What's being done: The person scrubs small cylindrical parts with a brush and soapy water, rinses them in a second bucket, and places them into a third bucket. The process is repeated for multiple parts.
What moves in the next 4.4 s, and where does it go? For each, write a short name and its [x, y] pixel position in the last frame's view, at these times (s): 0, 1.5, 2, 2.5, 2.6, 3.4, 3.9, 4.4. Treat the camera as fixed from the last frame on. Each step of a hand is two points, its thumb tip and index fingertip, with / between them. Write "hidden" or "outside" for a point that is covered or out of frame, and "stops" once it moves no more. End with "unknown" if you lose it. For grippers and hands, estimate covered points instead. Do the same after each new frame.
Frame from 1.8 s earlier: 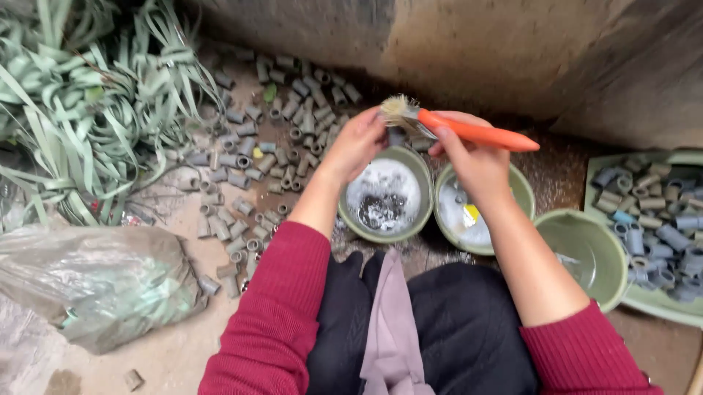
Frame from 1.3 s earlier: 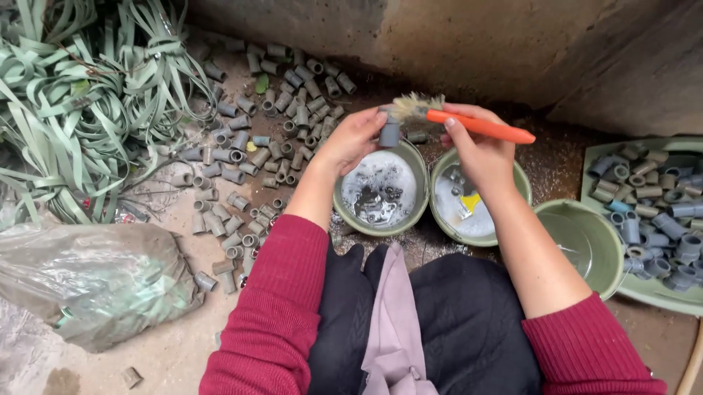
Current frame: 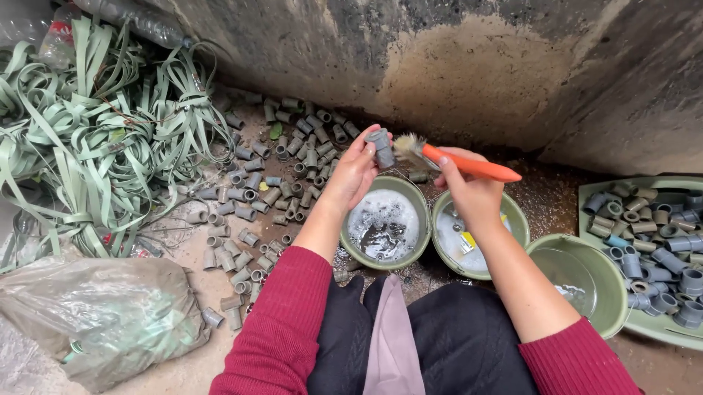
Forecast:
orange-handled paintbrush: [453, 160] [450, 169] [450, 171] [454, 167] [449, 172] [466, 166] [457, 168] [449, 170]
blue-gray PVC pipe fitting: [381, 148] [376, 157] [382, 158] [394, 161] [388, 149] [398, 148] [388, 144] [386, 160]
left hand: [373, 145]/[377, 126] [361, 138]/[386, 144] [370, 141]/[395, 138] [400, 148]/[409, 152] [388, 142]/[398, 143] [403, 156]/[404, 138] [387, 147]/[391, 129] [397, 161]/[395, 145]
right hand: [440, 157]/[440, 148] [440, 168]/[438, 157] [433, 168]/[430, 159] [440, 163]/[439, 151] [435, 169]/[432, 160] [457, 160]/[455, 149] [446, 162]/[444, 153] [438, 166]/[435, 156]

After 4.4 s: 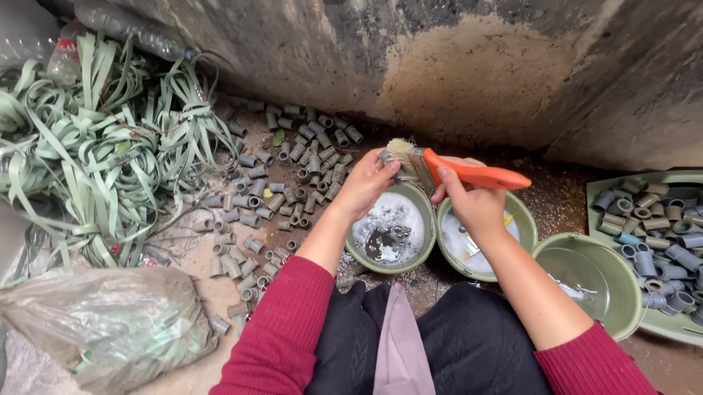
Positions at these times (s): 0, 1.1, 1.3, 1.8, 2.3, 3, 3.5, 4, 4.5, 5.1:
orange-handled paintbrush: [453, 170] [444, 182] [442, 181] [456, 174] [447, 184] [471, 170] [454, 179] [446, 199] [456, 179] [466, 185]
blue-gray PVC pipe fitting: [389, 161] [393, 153] [384, 158] [383, 161] [381, 156] [395, 173] [388, 177] [380, 190] [393, 168] [400, 180]
left hand: [400, 163]/[397, 147] [382, 144]/[401, 137] [381, 147]/[392, 145] [372, 142]/[395, 154] [380, 138]/[399, 155] [405, 172]/[404, 162] [402, 197]/[401, 167] [387, 173]/[397, 189] [388, 155]/[402, 157] [410, 199]/[410, 166]
right hand: [441, 167]/[438, 156] [432, 179]/[431, 166] [433, 180]/[432, 168] [451, 174]/[450, 163] [435, 182]/[433, 168] [463, 170]/[459, 160] [443, 174]/[438, 172] [429, 204]/[419, 205] [435, 182]/[436, 163] [429, 180]/[436, 180]

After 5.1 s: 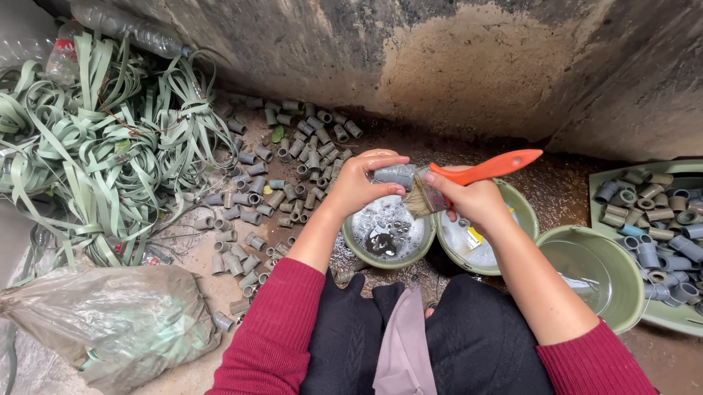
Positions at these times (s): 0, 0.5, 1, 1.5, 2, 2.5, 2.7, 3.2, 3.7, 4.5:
orange-handled paintbrush: [461, 179] [441, 181] [438, 180] [452, 181] [433, 189] [443, 181] [445, 180] [427, 216] [461, 170] [444, 204]
blue-gray PVC pipe fitting: [394, 176] [396, 162] [383, 162] [380, 168] [383, 170] [374, 164] [359, 143] [373, 162] [381, 150] [392, 165]
left hand: [405, 195]/[404, 161] [393, 175]/[404, 149] [388, 174]/[393, 147] [381, 179]/[389, 156] [379, 181]/[394, 155] [381, 182]/[381, 154] [375, 157]/[362, 130] [373, 155]/[377, 163] [384, 145]/[387, 151] [397, 157]/[398, 179]
right hand: [424, 175]/[432, 174] [437, 160]/[437, 176] [415, 186]/[417, 166] [424, 182]/[423, 160] [413, 193]/[408, 173] [434, 186]/[431, 168] [423, 181]/[422, 162] [407, 200]/[391, 193] [421, 170]/[431, 151] [415, 192]/[403, 178]

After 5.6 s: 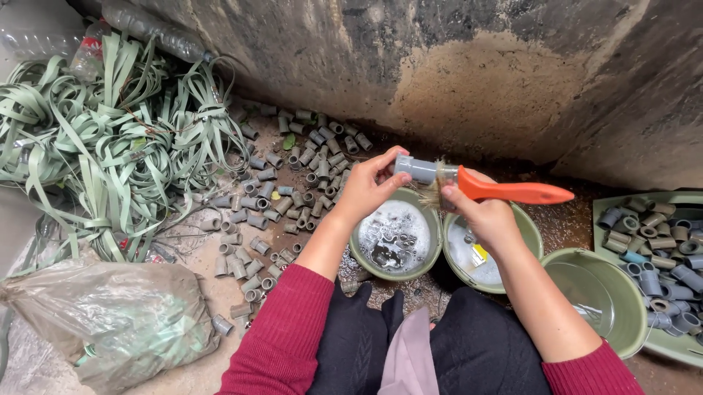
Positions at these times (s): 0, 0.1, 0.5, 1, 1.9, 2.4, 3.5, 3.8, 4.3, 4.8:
orange-handled paintbrush: [489, 191] [485, 197] [452, 236] [463, 218] [454, 191] [487, 185] [457, 196] [447, 198] [458, 202] [458, 191]
blue-gray PVC pipe fitting: [415, 170] [411, 172] [398, 193] [386, 181] [415, 170] [424, 173] [399, 165] [400, 168] [407, 169] [419, 161]
left hand: [409, 179]/[404, 149] [404, 172]/[406, 161] [396, 166]/[390, 209] [381, 159]/[390, 188] [412, 168]/[411, 171] [420, 172]/[422, 176] [397, 160]/[401, 171] [409, 169]/[404, 173] [420, 177]/[413, 178] [435, 180]/[429, 147]
right hand: [445, 187]/[456, 169] [435, 196]/[439, 173] [426, 217]/[408, 206] [417, 212]/[424, 186] [433, 187]/[440, 169] [446, 174]/[469, 160] [441, 193]/[438, 171] [439, 199]/[432, 178] [431, 199]/[433, 183] [463, 173]/[443, 178]

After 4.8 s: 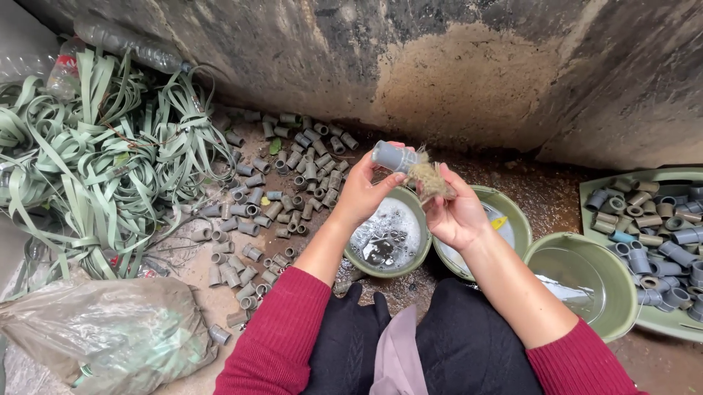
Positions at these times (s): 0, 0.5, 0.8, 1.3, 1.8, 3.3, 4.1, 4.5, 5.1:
orange-handled paintbrush: [437, 184] [461, 190] [439, 222] [440, 191] [431, 189] [454, 201] [455, 199] [439, 216] [479, 196]
blue-gray PVC pipe fitting: [394, 158] [387, 170] [388, 182] [396, 184] [405, 167] [383, 251] [395, 212] [384, 207] hidden
left hand: [411, 176]/[404, 144] [382, 178]/[387, 157] [378, 193]/[391, 173] [391, 197]/[397, 174] [391, 173]/[403, 158] [374, 256]/[377, 249] [402, 221]/[397, 201] [389, 212]/[386, 199] [409, 243]/[406, 244]
right hand: [441, 166]/[422, 173] [424, 192]/[431, 176] [420, 214]/[408, 206] [414, 198]/[412, 183] [443, 163]/[421, 176] [431, 207]/[431, 195] [431, 199]/[431, 181] [431, 224]/[430, 215] [452, 191]/[456, 178]

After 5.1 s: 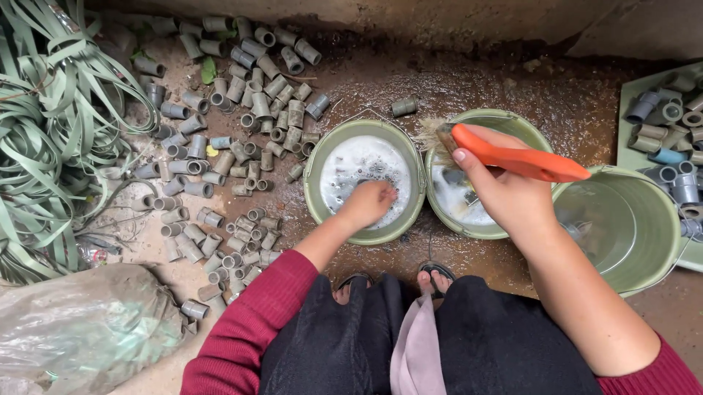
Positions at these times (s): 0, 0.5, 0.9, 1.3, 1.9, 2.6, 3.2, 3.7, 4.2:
orange-handled paintbrush: [500, 156] [486, 156] [472, 163] [439, 178] [472, 128] [446, 130] [476, 105] [451, 117] [412, 134]
greenish-gray PVC pipe fitting: hidden hidden hidden [359, 175] [356, 103] [358, 111] [344, 122] [358, 134] [343, 125]
left hand: [397, 199]/[393, 197] [362, 207]/[371, 177] [369, 200]/[370, 188] [353, 165]/[349, 149] [353, 101]/[327, 74] [362, 108]/[348, 81] [322, 103]/[334, 92] [343, 94]/[358, 82] [322, 99]/[336, 85]
right hand: [457, 150]/[464, 125] [442, 151]/[448, 128] [437, 166]/[439, 144] [410, 186]/[409, 163] [443, 146]/[441, 112] [391, 107]/[408, 115] [454, 59]/[426, 88] [389, 100]/[394, 98] [367, 136]/[373, 122]

